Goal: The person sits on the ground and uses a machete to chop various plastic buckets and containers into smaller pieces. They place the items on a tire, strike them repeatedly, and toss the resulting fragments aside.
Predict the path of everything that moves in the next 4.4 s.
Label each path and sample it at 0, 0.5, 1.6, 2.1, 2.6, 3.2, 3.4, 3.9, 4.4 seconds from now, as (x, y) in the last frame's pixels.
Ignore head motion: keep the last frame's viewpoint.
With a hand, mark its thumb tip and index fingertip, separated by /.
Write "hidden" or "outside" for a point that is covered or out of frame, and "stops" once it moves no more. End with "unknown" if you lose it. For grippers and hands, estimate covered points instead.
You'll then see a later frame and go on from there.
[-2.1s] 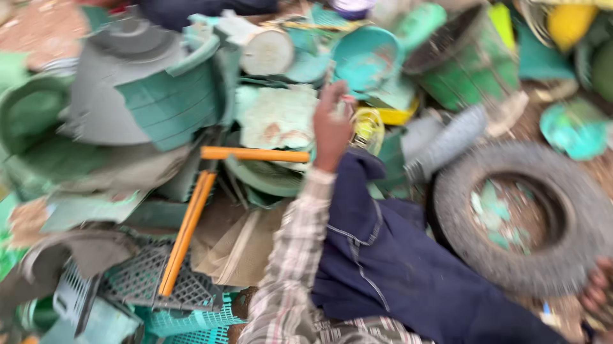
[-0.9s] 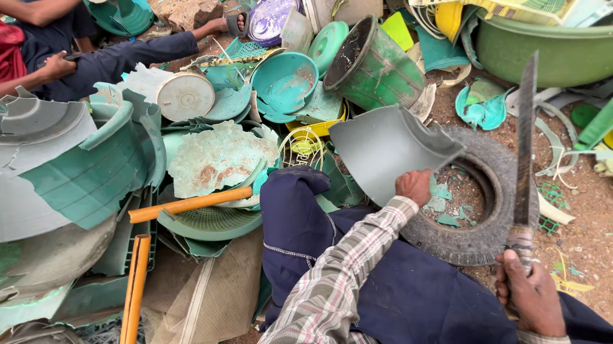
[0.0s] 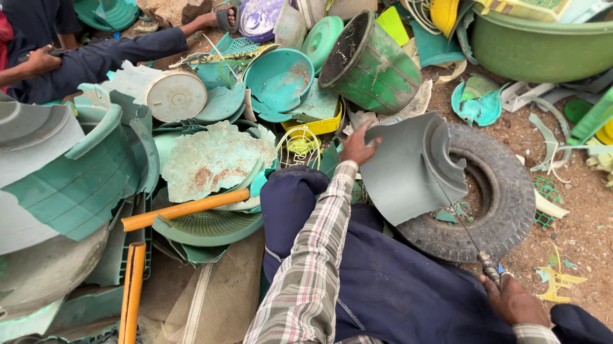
machete: (469, 232) (473, 208) (425, 224) (564, 255) (419, 213) (591, 307) (418, 200) outside (437, 193)
curved gray plastic piece: (414, 168) (420, 142) (423, 126) (408, 110) (406, 110) (419, 146) (423, 143) (421, 151) (412, 145)
left hand: (382, 138)/(371, 117) (371, 142)/(364, 127) (376, 153)/(365, 137) (369, 149)/(359, 136) (369, 148)/(355, 130) (375, 173)/(363, 158) (379, 175)/(368, 160) (379, 182)/(366, 162) (368, 170)/(355, 157)
right hand: (482, 277)/(502, 289) (479, 281)/(492, 287) (423, 274)/(426, 288) (525, 282)/(508, 266) (419, 268)/(427, 277) (507, 275)/(504, 259) (413, 252)/(428, 258) (544, 232)/(533, 211) (436, 236)/(433, 253)

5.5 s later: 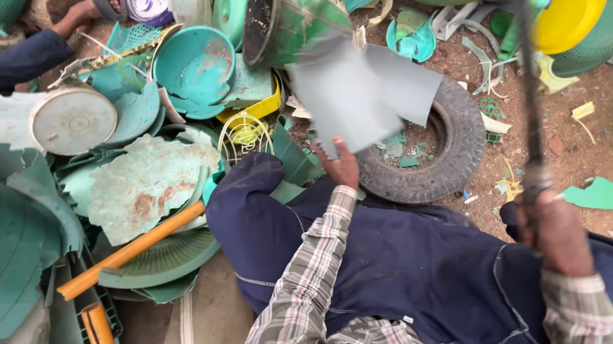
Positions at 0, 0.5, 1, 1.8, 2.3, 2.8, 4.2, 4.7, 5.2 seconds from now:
machete: (532, 119) (593, 130) (577, 153) (528, 176) hidden hidden (468, 128) (612, 224) (414, 90)
curved gray plastic piece: (356, 94) (403, 98) (396, 104) (394, 81) outside outside hidden hidden hidden
dirty green bucket: (292, 29) (292, 29) (292, 29) (292, 29) (292, 29) (292, 29) (362, 29) (351, 32) (345, 34)
left hand: (339, 139)/(323, 136) (403, 143)/(400, 144) (383, 110)/(375, 120) (360, 94)/(354, 108) outside (184, 18)/(174, 8) (320, 77)/(330, 73) (317, 64)/(329, 57) (317, 66)/(328, 60)
right hand: (543, 193)/(514, 207) (598, 173)/(543, 186) (590, 183)/(537, 197) (534, 146)/(500, 164) unknown

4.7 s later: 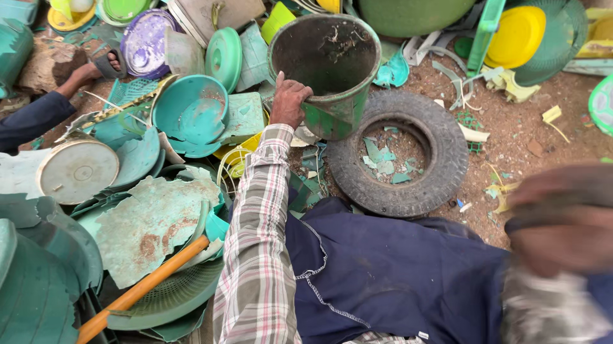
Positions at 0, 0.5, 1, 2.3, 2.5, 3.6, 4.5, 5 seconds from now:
machete: (575, 205) (390, 114) (589, 172) (385, 166) (416, 208) (476, 157) (422, 164) (422, 175)
dirty green bucket: (326, 72) (321, 74) (333, 72) (323, 75) (333, 78) (298, 87) (299, 59) (306, 64)
left hand: (300, 102)/(310, 95) (300, 103)/(309, 98) (315, 101)/(324, 96) (302, 89)/(305, 87) (321, 82)/(320, 75) (331, 54)/(314, 56) (303, 73)/(287, 51) (294, 41)/(270, 21)
right hand: (550, 207)/(519, 203) (403, 195)/(408, 207) (577, 179)/(544, 175) (402, 214)/(407, 233) (414, 222)/(429, 233) (463, 234)/(450, 241) (431, 243)/(424, 249) (422, 237)/(419, 240)

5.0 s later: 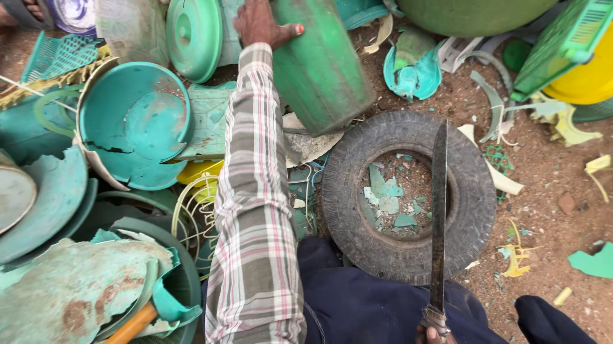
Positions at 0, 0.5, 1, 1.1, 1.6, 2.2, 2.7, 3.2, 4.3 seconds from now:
machete: (439, 229) (432, 224) (445, 230) (440, 236) outside (432, 183) outside (420, 202) (406, 201)
dirty green bucket: (314, 59) (353, 84) (392, 117) (393, 116) (388, 117) (412, 109) (401, 102) (396, 106) (361, 100)
left hand: (301, 26)/outside (348, 116)/(363, 101) (378, 167)/(382, 156) (380, 163)/(387, 154) (389, 161)/(384, 151) (393, 171)/(401, 158) (401, 152)/(407, 146) (391, 148)/(390, 142) (361, 104)/(364, 98)
right hand: (427, 315)/(420, 308) (429, 339)/(413, 334) (434, 343)/(432, 336) (433, 334)/(432, 335) outside (424, 292)/(425, 303) outside (412, 277)/(422, 287) (416, 267)/(422, 274)

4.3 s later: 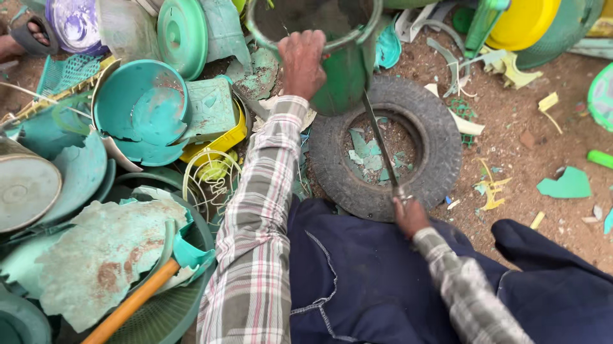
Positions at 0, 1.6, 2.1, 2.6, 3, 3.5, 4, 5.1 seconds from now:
machete: (381, 143) (447, 7) (511, 191) (496, 78) (504, 187) (490, 239) (463, 160) (541, 154)
dirty green bucket: (321, 46) (332, 80) (303, 191) (321, 108) (310, 153) (319, 211) (284, 193) (350, 127)
right hand: (398, 198)/(406, 206) outside (495, 169)/(515, 152) (500, 58)/(506, 41) (467, 176)/(487, 164) (412, 267)/(425, 255) (376, 241)/(381, 235) (447, 170)/(459, 158)

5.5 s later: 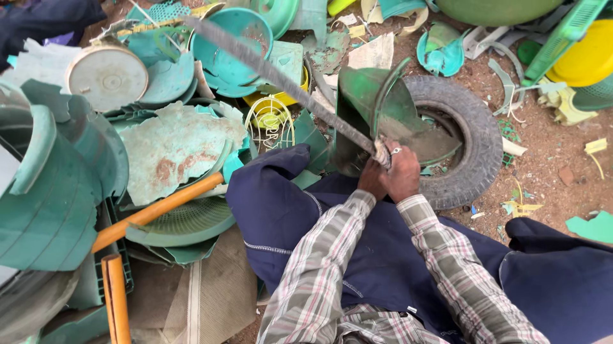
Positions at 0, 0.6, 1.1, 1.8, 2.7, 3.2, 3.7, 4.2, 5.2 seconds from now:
machete: (297, 96) (306, 163) (411, 170) (456, 133) outside (516, 121) outside (496, 143) (516, 158)
dirty green bucket: (388, 119) (389, 110) (380, 105) (358, 84) (476, 128) (478, 121) (459, 80) (457, 78) (459, 63)
left hand: (392, 173)/(392, 159) (361, 151)/(352, 139) (378, 147)/(348, 135) (320, 66)/(310, 68) (421, 147)/(418, 141) (425, 137)/(417, 130) (418, 108)/(411, 104) (412, 108)/(405, 103) (407, 87)/(400, 86)
right hand: (383, 162)/(387, 140) (392, 172)/(389, 156) (402, 177)/(405, 169) (424, 213)/(429, 212) outside/(602, 181) (479, 175)/(481, 187) (600, 213)/(596, 202) (478, 191)/(479, 206) (463, 206)/(454, 221)

